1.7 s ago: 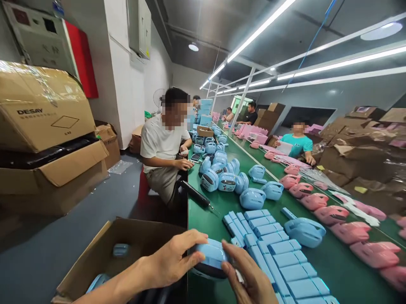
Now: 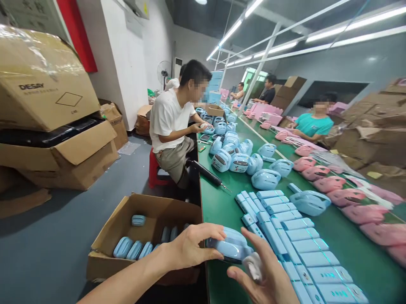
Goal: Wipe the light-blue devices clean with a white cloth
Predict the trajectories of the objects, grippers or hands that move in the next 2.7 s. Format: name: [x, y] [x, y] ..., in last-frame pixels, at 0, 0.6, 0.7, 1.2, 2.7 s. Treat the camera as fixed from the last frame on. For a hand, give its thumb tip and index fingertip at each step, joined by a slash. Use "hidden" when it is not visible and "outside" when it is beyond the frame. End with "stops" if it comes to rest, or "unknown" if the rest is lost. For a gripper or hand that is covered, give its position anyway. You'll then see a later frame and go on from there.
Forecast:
white cloth: [254, 266] [263, 301] [264, 297] [251, 290] [249, 283]
left hand: [222, 258]/[224, 241] [218, 262]/[225, 246] [218, 257]/[226, 243] [213, 238]/[222, 227] [214, 219]/[216, 215]
right hand: [237, 261]/[241, 238] [249, 270]/[246, 250] [248, 272]/[245, 255] [243, 265]/[243, 249] [234, 264]/[241, 247]

